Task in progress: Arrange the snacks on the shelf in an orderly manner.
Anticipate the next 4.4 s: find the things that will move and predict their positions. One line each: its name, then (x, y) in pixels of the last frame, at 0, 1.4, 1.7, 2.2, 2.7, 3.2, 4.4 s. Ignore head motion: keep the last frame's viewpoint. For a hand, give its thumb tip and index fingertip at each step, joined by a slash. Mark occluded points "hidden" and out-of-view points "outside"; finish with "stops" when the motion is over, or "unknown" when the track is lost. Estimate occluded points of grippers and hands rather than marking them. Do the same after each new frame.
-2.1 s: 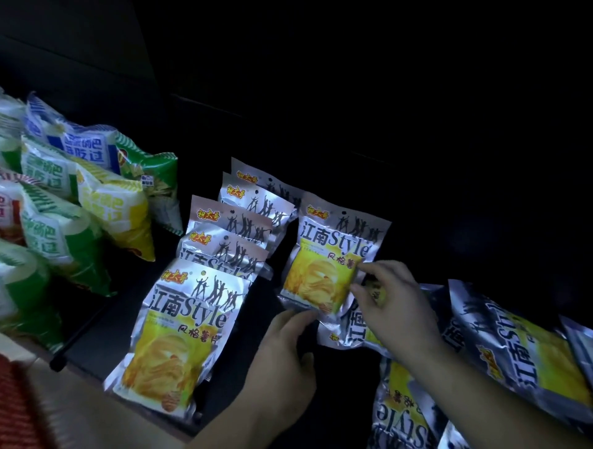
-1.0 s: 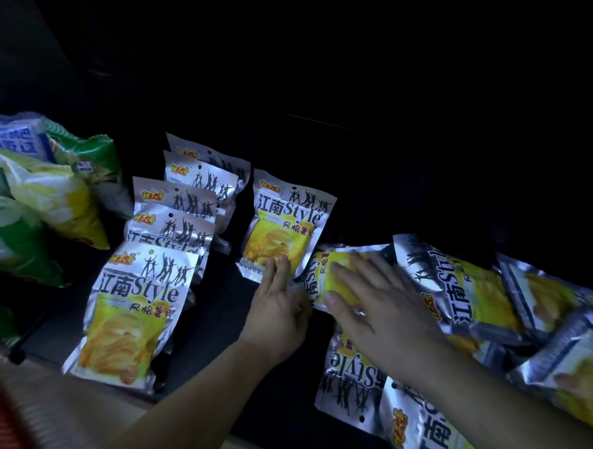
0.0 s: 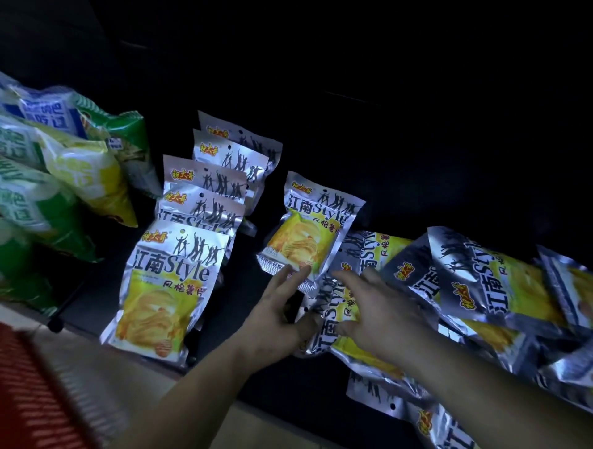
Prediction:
silver and yellow chip bag: (338, 326) (293, 272) (287, 267) (285, 263) (294, 232) (304, 220) (292, 240)
left hand: (319, 317)/(311, 269) (276, 314)/(286, 275) (293, 306)/(290, 257) (278, 306)/(279, 257) (300, 289)/(289, 236) (322, 273)/(303, 221) (292, 301)/(283, 250)
right hand: (332, 324)/(331, 268) (329, 243)/(315, 228) (308, 241)/(316, 212) (300, 241)/(303, 203) (324, 207)/(315, 181) (337, 213)/(342, 173) (299, 247)/(299, 210)

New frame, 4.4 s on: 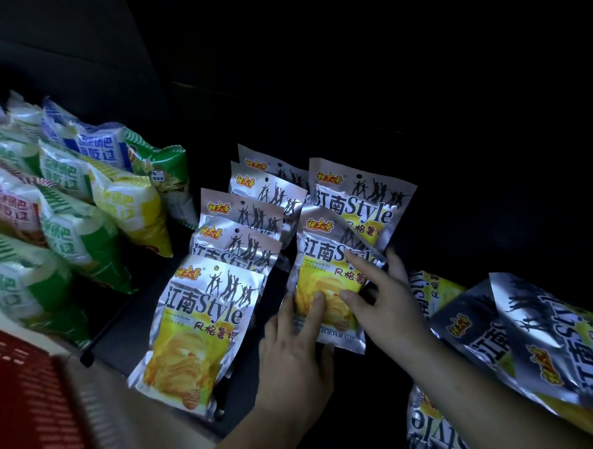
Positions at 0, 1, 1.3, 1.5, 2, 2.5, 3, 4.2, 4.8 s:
silver and yellow chip bag: (331, 282) (326, 232) stops
silver and yellow chip bag: (431, 421) (447, 420) (454, 420) (450, 427) (357, 401) (318, 314) (312, 313) hidden hidden
left hand: (330, 351)/(320, 292) outside/(443, 417) (429, 432)/(439, 411) (413, 409)/(440, 384) (386, 353)/(468, 306) (298, 382)/(303, 355) (296, 379)/(295, 338) outside outside
right hand: (339, 291)/(341, 251) (478, 403)/(471, 381) (493, 423)/(472, 388) (490, 430)/(480, 392) (413, 422)/(465, 392) (346, 349)/(367, 336) (329, 369)/(334, 362) outside outside

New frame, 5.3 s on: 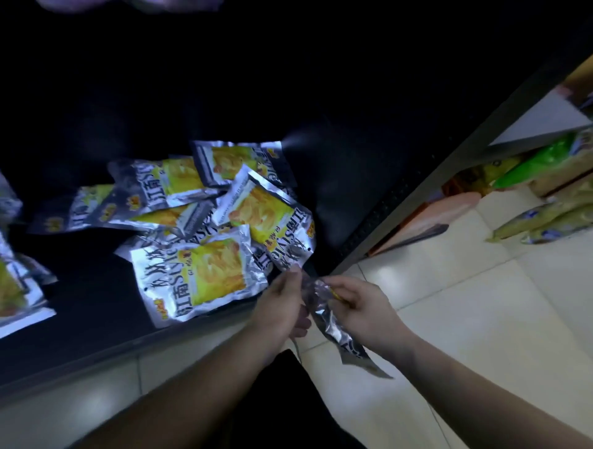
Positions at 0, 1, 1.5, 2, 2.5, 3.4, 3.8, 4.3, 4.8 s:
silver and yellow chip bag: (334, 319) outside outside outside outside outside outside outside outside
left hand: (297, 264)/(308, 287) outside outside outside outside outside outside outside outside
right hand: (330, 302)/(318, 290) (31, 245)/outside outside outside outside outside outside outside outside

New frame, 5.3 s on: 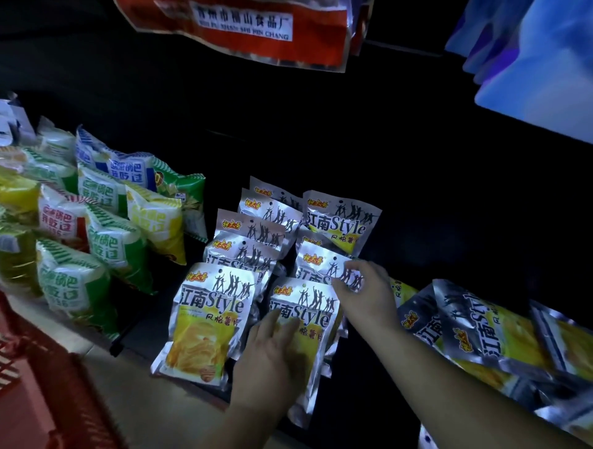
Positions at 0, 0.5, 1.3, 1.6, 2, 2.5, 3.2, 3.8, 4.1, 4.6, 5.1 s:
silver and yellow chip bag: (315, 240) (314, 240) (327, 229) (320, 225) stops
silver and yellow chip bag: (327, 268) (327, 265) (327, 265) (336, 260) (333, 254) (340, 258) stops
silver and yellow chip bag: (298, 338) (303, 332) (306, 327) (314, 323) (313, 318) (303, 322) (311, 327) (325, 290) stops
silver and yellow chip bag: (489, 331) (489, 331) (489, 331) (489, 331) (489, 331) (489, 331) (489, 331) (489, 331) (489, 331) (514, 318) (367, 387)
silver and yellow chip bag: (445, 344) (445, 344) (445, 344) (445, 344) (445, 344) (445, 344) (445, 344) (445, 344) (460, 350) (462, 342) (462, 342)
left hand: (300, 355)/(300, 316) (296, 350)/(300, 330) (310, 353)/(298, 325) (316, 350)/(305, 327) (318, 347)/(310, 323) (306, 354)/(306, 318) (305, 366)/(311, 324) (442, 384)/(433, 361) (496, 378)/(477, 353) (560, 324)/(546, 303) (341, 373)/(344, 363)
right hand: (334, 278)/(341, 264) (350, 252)/(356, 249) (359, 242)/(358, 233) (357, 276)/(357, 279) (355, 275)/(356, 278) (343, 302)/(343, 310) (344, 331)/(343, 323) (488, 350)/(477, 356) (549, 370)/(525, 359) outside (392, 402)/(424, 415)

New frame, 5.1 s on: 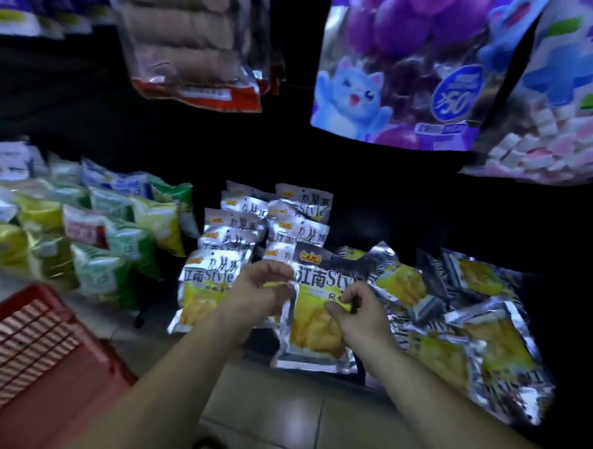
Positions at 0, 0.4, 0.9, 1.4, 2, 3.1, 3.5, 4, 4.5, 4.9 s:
silver and yellow chip bag: (320, 310) (281, 299) (290, 307) (299, 309) (289, 307) (286, 304) (281, 305) (279, 309) stops
silver and yellow chip bag: (435, 363) (435, 363) (435, 363) (435, 363) (435, 363) (435, 363) (435, 363) (420, 361) (443, 361) (494, 350)
silver and yellow chip bag: (502, 350) (502, 350) (502, 350) (502, 350) (502, 350) (502, 350) (502, 350) (502, 350) (502, 350) (498, 315)
left hand: (292, 289)/(292, 281) (256, 299)/(260, 277) (275, 329)/(273, 293) (289, 328)/(286, 294) (279, 327)/(273, 290) (289, 303)/(278, 266) (321, 302)/(309, 265) (413, 376)/(395, 325) (430, 371)/(408, 312) (483, 369)/(446, 316)
right hand: (327, 304)/(344, 306) (281, 304)/(279, 292) (291, 309)/(286, 282) (300, 309)/(304, 274) (297, 298)/(300, 272) (305, 284)/(302, 268) (333, 285)/(338, 264) (444, 345)/(444, 329) (478, 362)/(477, 340) (499, 360)/(492, 341)

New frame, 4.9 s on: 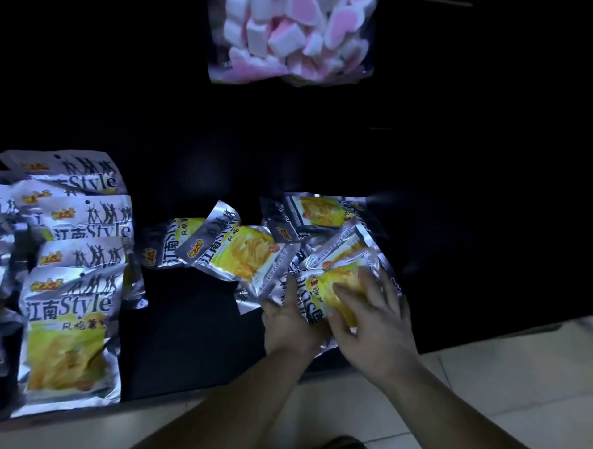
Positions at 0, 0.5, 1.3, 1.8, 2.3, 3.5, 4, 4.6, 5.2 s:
silver and yellow chip bag: (338, 292) (335, 306) (295, 330) (295, 330) (295, 330) (296, 394) (224, 400) (150, 320) (182, 320)
silver and yellow chip bag: (239, 250) (232, 267) (215, 282) (220, 304) (208, 306) (185, 330) hidden hidden hidden
silver and yellow chip bag: (345, 250) (352, 261) (352, 261) (352, 261) (352, 261) (352, 261) hidden hidden hidden
left hand: (331, 315)/(293, 270) (290, 331)/(287, 307) (248, 319)/(241, 295) (205, 319)/(196, 293) (263, 354)/(268, 354) (303, 388)/(303, 351) (90, 406)/(79, 395) (10, 361)/outside (48, 346)/(48, 290)
right hand: (331, 310)/(331, 285) (340, 299)/(343, 282) (244, 276)/(254, 264) (200, 249)/(205, 238) (271, 323)/(290, 334) (335, 359)/(342, 370) (287, 251)/(320, 273) (210, 284)/(193, 246) (233, 280)/(206, 246)

